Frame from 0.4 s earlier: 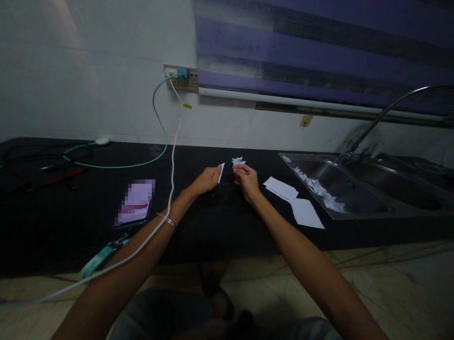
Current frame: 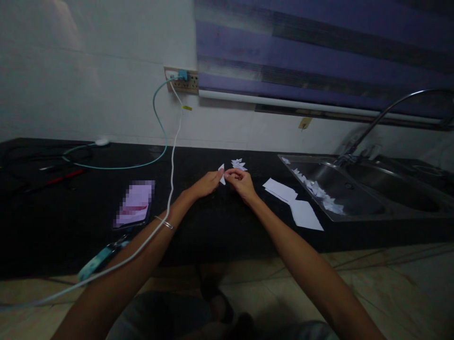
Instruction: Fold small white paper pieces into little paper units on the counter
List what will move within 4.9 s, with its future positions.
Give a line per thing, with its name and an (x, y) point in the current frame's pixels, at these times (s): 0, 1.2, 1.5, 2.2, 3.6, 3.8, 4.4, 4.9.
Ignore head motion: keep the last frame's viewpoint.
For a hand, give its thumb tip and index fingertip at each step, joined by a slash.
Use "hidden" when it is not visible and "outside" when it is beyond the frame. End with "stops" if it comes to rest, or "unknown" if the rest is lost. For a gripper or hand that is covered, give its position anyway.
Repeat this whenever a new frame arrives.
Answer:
small folded white paper unit: (222, 175) (226, 187) (230, 185) (240, 180) (240, 174) stops
left hand: (225, 170)/(223, 182) (228, 179)/(225, 187) (228, 180)/(226, 188) stops
right hand: (224, 175)/(225, 175) (230, 188)/(229, 190) (230, 182)/(229, 183) (245, 182)/(240, 182) (247, 176)/(241, 171) (249, 172)/(245, 164) (288, 209)/(292, 192) (277, 193)/(277, 186)

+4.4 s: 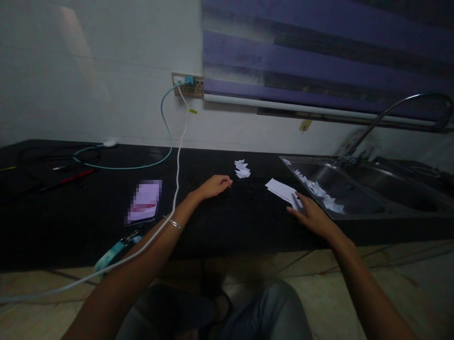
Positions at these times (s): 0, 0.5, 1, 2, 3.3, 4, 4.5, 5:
white paper sheet: hidden hidden hidden hidden (288, 172) (278, 180) (298, 168) (229, 183)
right hand: (291, 209)/(294, 192) (280, 193)/(280, 187) (282, 188)/(282, 187) unknown

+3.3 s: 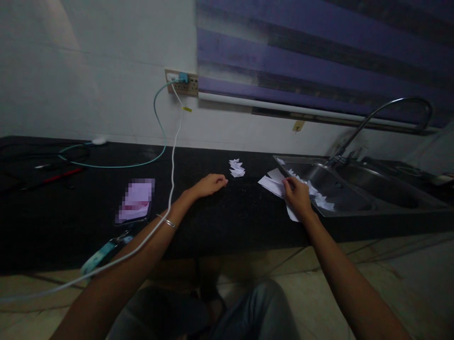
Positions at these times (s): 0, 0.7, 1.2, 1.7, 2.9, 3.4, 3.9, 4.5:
white paper sheet: (282, 170) (272, 178) (290, 166) (223, 181) (228, 175) (227, 176) (227, 174) (225, 177)
right hand: (285, 182)/(283, 181) (277, 188)/(277, 186) (286, 173)/(286, 175) (225, 183)/(223, 179) (228, 175)/(230, 182) (231, 172)/(231, 185) (227, 179)/(226, 179) (227, 182)/(228, 183)

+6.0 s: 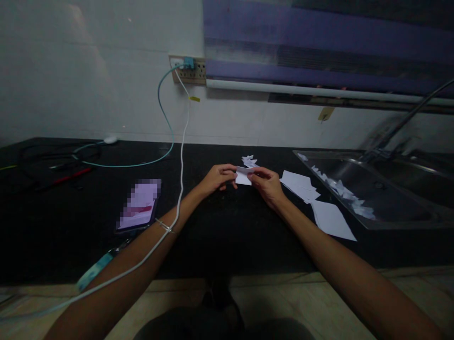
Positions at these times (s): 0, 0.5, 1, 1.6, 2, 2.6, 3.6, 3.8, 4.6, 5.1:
white paper sheet: (243, 177) (242, 178) (243, 180) (242, 182) (243, 186) (243, 179) (240, 184) (240, 182) (244, 183) (244, 184)
left hand: (239, 176)/(241, 172) (235, 171)/(241, 174) (243, 176)/(238, 188) (242, 178)/(236, 190) (244, 182)/(238, 192) (241, 174)/(234, 187) (239, 181)/(234, 188) (240, 180)/(234, 189) (241, 179)/(238, 188) (241, 179)/(238, 186)
right hand: (248, 176)/(249, 171) (247, 178)/(247, 175) (249, 176)/(247, 170) (244, 179)/(245, 179) (242, 180)/(243, 184) (235, 189)/(237, 169) (241, 181)/(240, 182) (242, 180)/(241, 180) (247, 176)/(245, 176) (245, 177)/(247, 174)

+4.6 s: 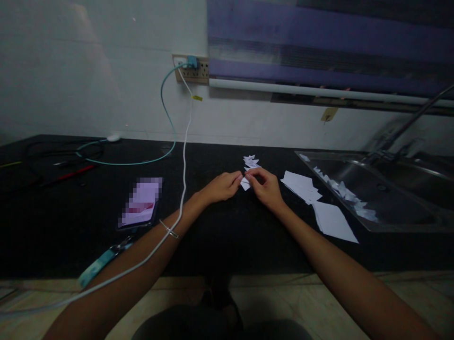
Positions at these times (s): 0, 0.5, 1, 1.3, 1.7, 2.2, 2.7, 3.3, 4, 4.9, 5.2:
right hand: (248, 176)/(246, 176) (247, 176)/(249, 174) (242, 181)/(244, 179) (243, 183)/(243, 177) (246, 179)/(248, 174) (246, 180)/(245, 168) (248, 176)/(250, 175) (248, 181)/(243, 179) (246, 185)/(237, 182) (241, 183)/(242, 187) (243, 184)/(245, 189)

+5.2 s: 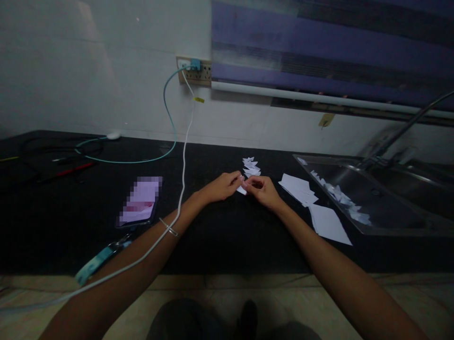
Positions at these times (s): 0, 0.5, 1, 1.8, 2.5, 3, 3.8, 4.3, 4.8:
white paper sheet: (242, 187) (240, 184) (242, 182) (243, 191) (243, 192) (244, 176) (240, 177) (239, 175) (237, 172)
right hand: (242, 185)/(244, 190) (242, 183)/(245, 182) (242, 183)/(244, 182) (245, 183)/(246, 187) (244, 180)/(245, 181) (248, 177)/(248, 174) (247, 180)/(242, 175) (247, 180)/(240, 172) (244, 184)/(238, 170)

